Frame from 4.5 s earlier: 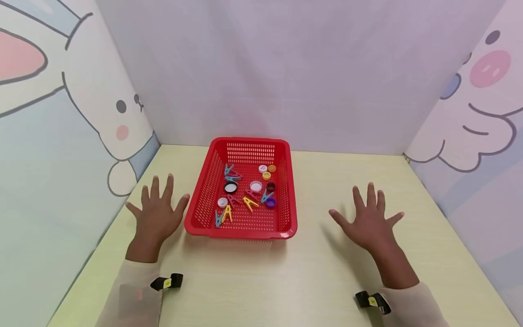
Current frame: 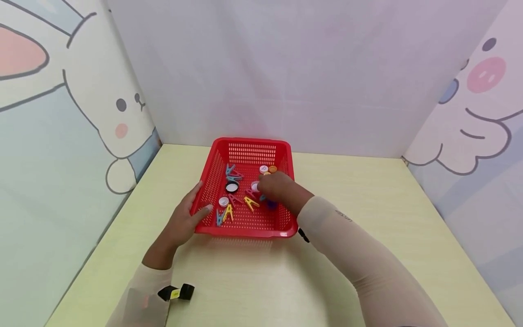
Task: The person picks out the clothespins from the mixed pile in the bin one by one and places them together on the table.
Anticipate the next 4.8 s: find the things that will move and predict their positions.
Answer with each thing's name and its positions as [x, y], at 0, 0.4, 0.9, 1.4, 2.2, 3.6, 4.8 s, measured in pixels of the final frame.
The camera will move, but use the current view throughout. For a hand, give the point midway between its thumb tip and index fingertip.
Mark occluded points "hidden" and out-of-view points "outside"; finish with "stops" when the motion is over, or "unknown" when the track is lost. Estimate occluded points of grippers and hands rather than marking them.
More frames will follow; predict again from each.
light blue clothespin: [262, 197] [258, 193] [258, 187] [260, 188] [273, 183] [317, 169] [307, 181]
right hand: [259, 199] [262, 200] [261, 197] [265, 199] [274, 190] [318, 172] [306, 187]

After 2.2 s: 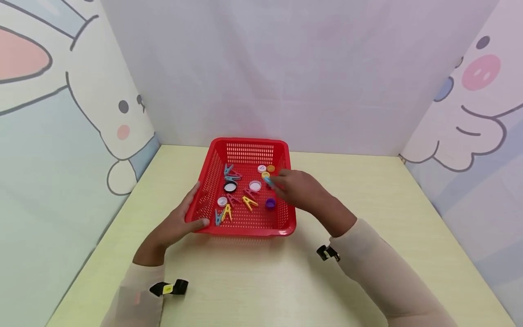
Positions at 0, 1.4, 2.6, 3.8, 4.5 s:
light blue clothespin: [269, 182] [313, 168] [304, 180] hidden [303, 182]
right hand: [270, 189] [315, 170] [304, 186] [308, 177] [311, 166]

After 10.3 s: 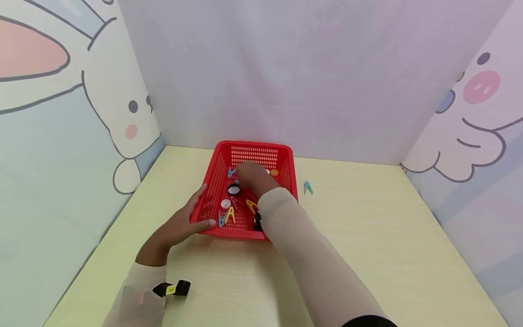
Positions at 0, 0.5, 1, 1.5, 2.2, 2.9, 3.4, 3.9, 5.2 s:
light blue clothespin: [237, 182] [235, 172] [232, 160] [246, 138] [295, 144] [317, 165] [320, 172] [319, 180] [316, 186]
right hand: [236, 188] [234, 180] [232, 167] [244, 139] [296, 146] [318, 167] [322, 175] [321, 181] [320, 187]

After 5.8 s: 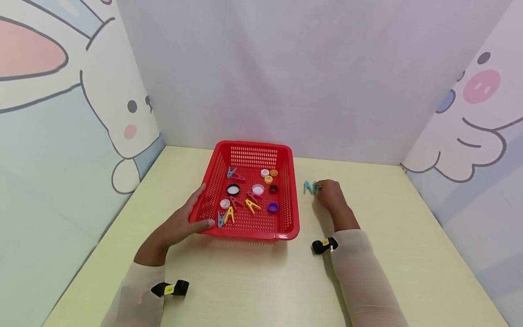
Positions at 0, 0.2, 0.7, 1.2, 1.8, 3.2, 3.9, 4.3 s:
right hand: [320, 188] [320, 187] [322, 186] [324, 182] [324, 170] [265, 135] [233, 164] [238, 169]

